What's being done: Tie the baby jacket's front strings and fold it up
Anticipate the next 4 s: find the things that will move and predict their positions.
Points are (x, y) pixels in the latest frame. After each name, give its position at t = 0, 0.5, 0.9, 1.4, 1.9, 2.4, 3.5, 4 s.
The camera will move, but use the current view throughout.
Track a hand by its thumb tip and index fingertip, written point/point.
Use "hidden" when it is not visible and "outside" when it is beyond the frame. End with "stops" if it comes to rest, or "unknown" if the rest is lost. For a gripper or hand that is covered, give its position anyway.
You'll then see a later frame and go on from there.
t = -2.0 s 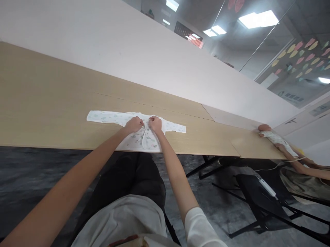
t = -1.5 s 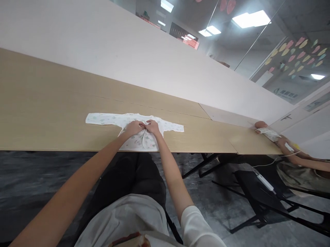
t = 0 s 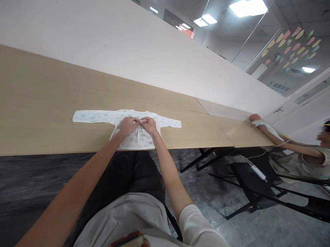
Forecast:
left hand: (138, 122)/(140, 122) (137, 122)/(137, 123) (136, 123)/(140, 121) (136, 123)/(140, 121) (135, 131)/(141, 131) (140, 131)/(142, 132) stops
right hand: (140, 124)/(139, 121) (143, 124)/(141, 121) (141, 123)/(140, 123) (142, 123)/(140, 123) (139, 131)/(145, 136) (144, 131)/(144, 133) (143, 133)/(140, 133) (143, 133)/(140, 134)

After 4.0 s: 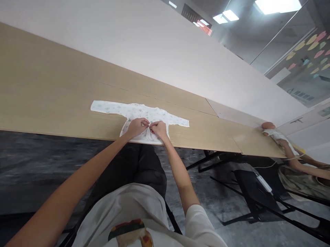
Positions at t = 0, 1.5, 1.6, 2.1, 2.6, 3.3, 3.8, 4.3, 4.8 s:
white patterned baby jacket: (145, 123) (145, 123) (145, 123) (146, 123) (144, 123) (143, 113) (142, 108) (146, 124) (151, 124)
left hand: (147, 125)/(149, 125) (145, 126)/(149, 123) (145, 126)/(150, 121) (145, 127)/(148, 123) (132, 107)/(130, 107) (130, 88)/(122, 85) (118, 97)/(118, 101) unknown
right hand: (152, 128)/(148, 129) (151, 127)/(150, 126) (150, 127)/(149, 127) (149, 136)/(147, 136) (163, 112)/(162, 109) (168, 101)/(170, 101) (170, 112)/(167, 112) (170, 134)/(166, 132) (184, 137)/(181, 134)

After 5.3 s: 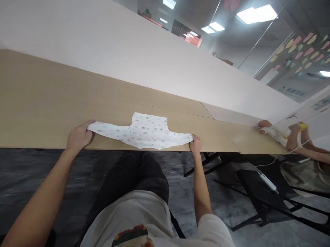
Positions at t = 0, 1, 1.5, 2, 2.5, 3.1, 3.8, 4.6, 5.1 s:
left hand: (91, 128)/(94, 121) (96, 122)/(93, 118) (95, 123)/(92, 120) (93, 123)/(91, 120) (93, 122)/(90, 120) (96, 123)/(94, 120) (157, 129)/(162, 125) (161, 135)/(161, 132) (137, 131)/(139, 131)
right hand: (193, 141)/(192, 135) (189, 134)/(187, 133) (171, 121)/(168, 119) (148, 128)/(145, 127) (145, 131)/(142, 126) (146, 146)/(143, 145) (127, 181)/(124, 178) (127, 182)/(124, 179) (160, 147)/(156, 146)

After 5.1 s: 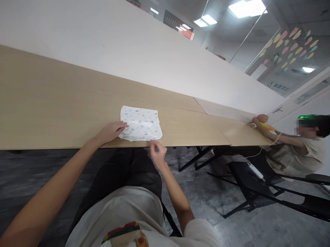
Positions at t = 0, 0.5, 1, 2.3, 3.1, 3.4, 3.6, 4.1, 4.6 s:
white patterned baby jacket: (140, 124) (139, 124) (139, 124) (134, 124) stops
left hand: (126, 127)/(129, 127) (119, 132)/(123, 130) (121, 135)/(123, 133) (116, 114)/(116, 110) (117, 115)/(116, 114) (117, 115)/(113, 113) (112, 114)/(112, 113) stops
right hand: (150, 143)/(147, 142) (164, 136)/(158, 134) (161, 136)/(155, 135) (154, 119)/(154, 118) (155, 120)/(155, 118) (155, 120)/(155, 119) (159, 122)/(156, 119) stops

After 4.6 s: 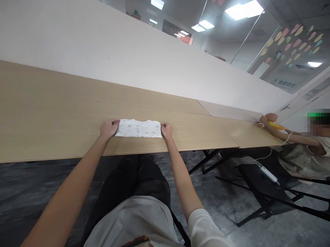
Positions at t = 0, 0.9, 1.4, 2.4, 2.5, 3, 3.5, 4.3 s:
white patterned baby jacket: (139, 128) (139, 129) (139, 129) (139, 129) (139, 129) (139, 128) (139, 128) (144, 88)
right hand: (164, 127)/(160, 125) (164, 126)/(160, 125) (164, 127)/(160, 125) (164, 127)/(160, 125) (164, 127)/(160, 125) (164, 127)/(160, 125) (156, 123)/(157, 125) (182, 69)/(180, 77)

